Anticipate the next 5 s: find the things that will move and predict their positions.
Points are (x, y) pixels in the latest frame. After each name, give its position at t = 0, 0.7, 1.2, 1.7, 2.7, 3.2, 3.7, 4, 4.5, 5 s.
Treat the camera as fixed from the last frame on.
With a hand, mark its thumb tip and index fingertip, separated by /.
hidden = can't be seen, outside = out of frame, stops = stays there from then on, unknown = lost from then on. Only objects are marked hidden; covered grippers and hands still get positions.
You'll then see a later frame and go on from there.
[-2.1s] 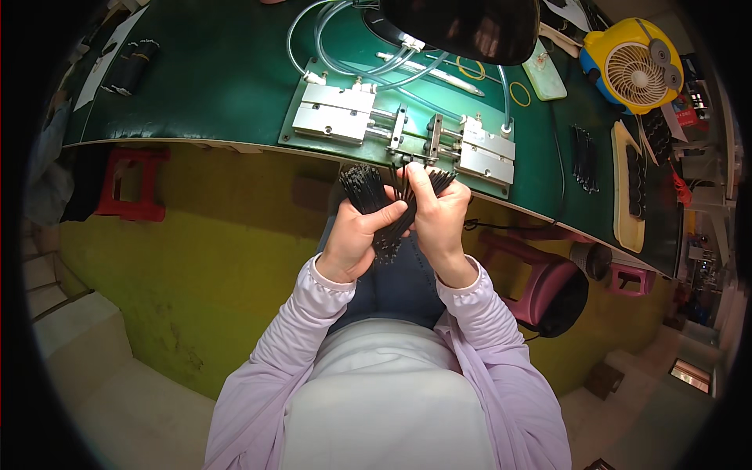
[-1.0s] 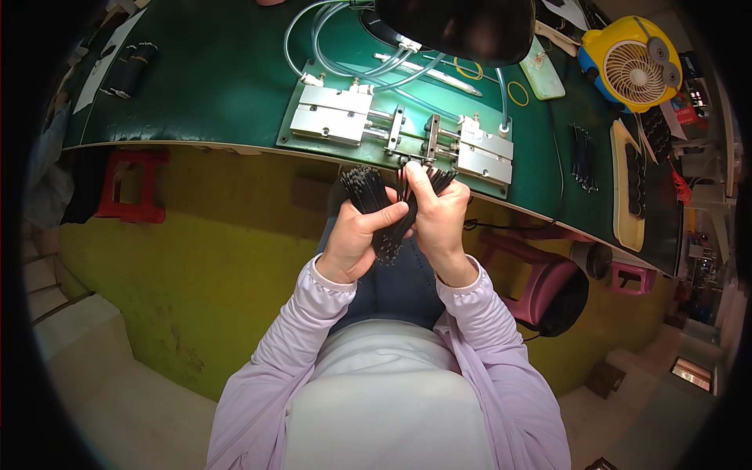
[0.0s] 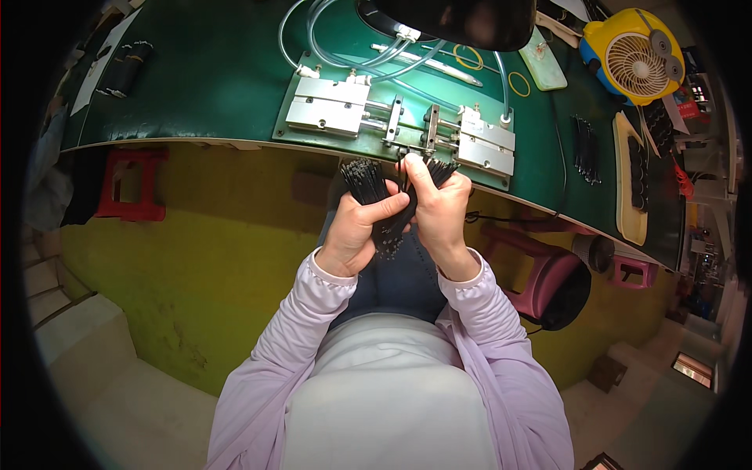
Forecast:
large bundle of thin black rods: (369, 189) (370, 189) (352, 236) (301, 307) (426, 334) (419, 359) (365, 353) (367, 298) (391, 318) (410, 317)
small bundle of thin black rods: (430, 184) (429, 183) (420, 249) (386, 343) (488, 357) (477, 374) (468, 350) (462, 334) (579, 140) (589, 153)
left hand: (402, 199)/(396, 191) (405, 200)/(398, 193) (386, 235)/(386, 230) (344, 309)/(351, 302) (463, 334)/(464, 330) (451, 362)/(453, 358) (414, 366)/(415, 361) (415, 318)/(414, 302) (406, 332)/(406, 329) (413, 334)/(414, 335)
right hand: (412, 158)/(400, 172) (411, 157)/(398, 167) (409, 217)/(401, 236) (344, 341)/(352, 350) (489, 344)/(475, 360) (469, 371)/(463, 383) unknown

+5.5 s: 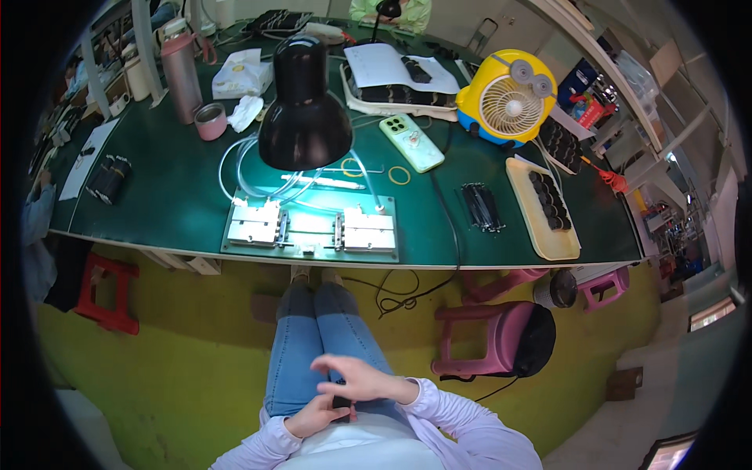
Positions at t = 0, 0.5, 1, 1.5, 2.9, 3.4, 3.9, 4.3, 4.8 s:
large bundle of thin black rods: (342, 398) (316, 316) (305, 291) (304, 285) stops
left hand: (350, 409)/(353, 409) (335, 330)/(337, 322) (323, 296)/(326, 287) (322, 291)/(323, 284) (320, 286)/(320, 273) (319, 290)/(318, 278) (322, 288)/(320, 275) (320, 289)/(320, 275) (320, 289)/(317, 281)
right hand: (324, 386)/(316, 373) (324, 304)/(326, 310) (320, 265)/(314, 270) (323, 257)/(314, 264) (323, 256)/(316, 263) (319, 261)/(314, 272) (322, 257)/(315, 266) stops

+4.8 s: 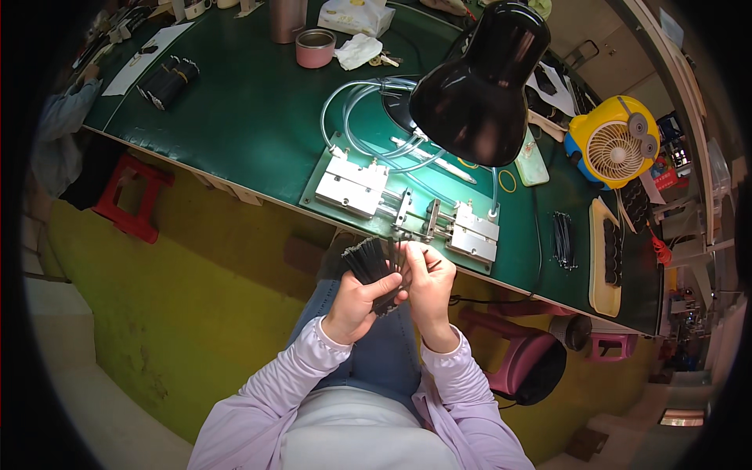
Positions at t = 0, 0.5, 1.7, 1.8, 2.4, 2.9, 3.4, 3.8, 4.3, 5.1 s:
small bundle of thin black rods: hidden hidden hidden hidden (420, 254) (421, 258) (423, 254) (422, 251) (423, 256) (419, 274)

